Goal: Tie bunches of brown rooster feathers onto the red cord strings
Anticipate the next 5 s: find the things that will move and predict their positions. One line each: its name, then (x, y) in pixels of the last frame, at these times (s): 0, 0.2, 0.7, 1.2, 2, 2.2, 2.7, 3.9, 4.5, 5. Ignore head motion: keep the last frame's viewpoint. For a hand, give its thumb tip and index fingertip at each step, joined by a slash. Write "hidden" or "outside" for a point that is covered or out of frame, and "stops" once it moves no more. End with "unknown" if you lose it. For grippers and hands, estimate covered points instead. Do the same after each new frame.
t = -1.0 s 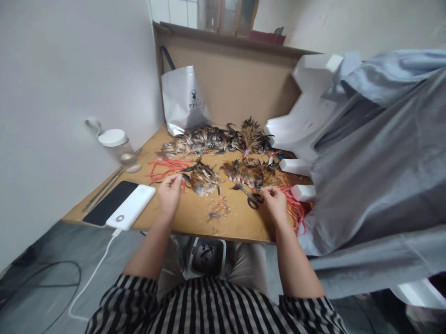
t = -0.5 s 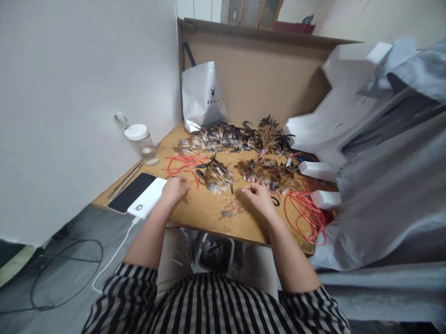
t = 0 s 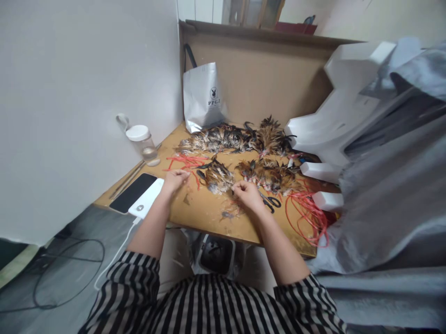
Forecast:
small grey-brown feather: (231, 188) (229, 183) (240, 176) (210, 186) (213, 188) (225, 188) (244, 173) (208, 194) (224, 200) (212, 187)
left hand: (190, 174)/(189, 177) (193, 173)/(191, 176) (200, 176)/(198, 179) (210, 178)/(211, 182) (209, 187)/(208, 184) (201, 182)/(200, 183) (198, 180)/(198, 181) (208, 187)/(209, 185) (192, 165)/(191, 164) (194, 160)/(196, 162)
right hand: (234, 189)/(234, 192) (231, 182)/(232, 186) (243, 176)/(243, 179) (213, 191)/(211, 187) (218, 192)/(218, 197) (232, 186)/(232, 190) (254, 176)/(251, 176) (206, 200)/(209, 202) (226, 204)/(228, 206) (218, 188)/(220, 189)

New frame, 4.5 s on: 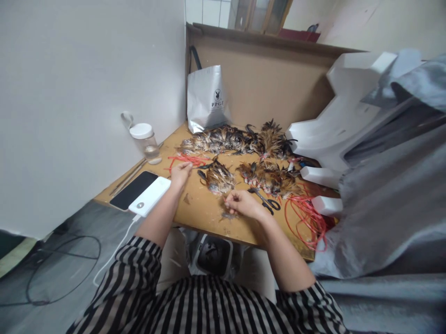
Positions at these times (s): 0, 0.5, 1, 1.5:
small grey-brown feather: (225, 200) (214, 187) (198, 171) (234, 187)
left hand: (194, 164)/(193, 164) (196, 160)/(198, 162) (161, 146)/(169, 147) (191, 149)/(195, 152)
right hand: (227, 204)/(228, 206) (219, 187)/(222, 189) (196, 173)/(199, 174) (237, 184)/(240, 186)

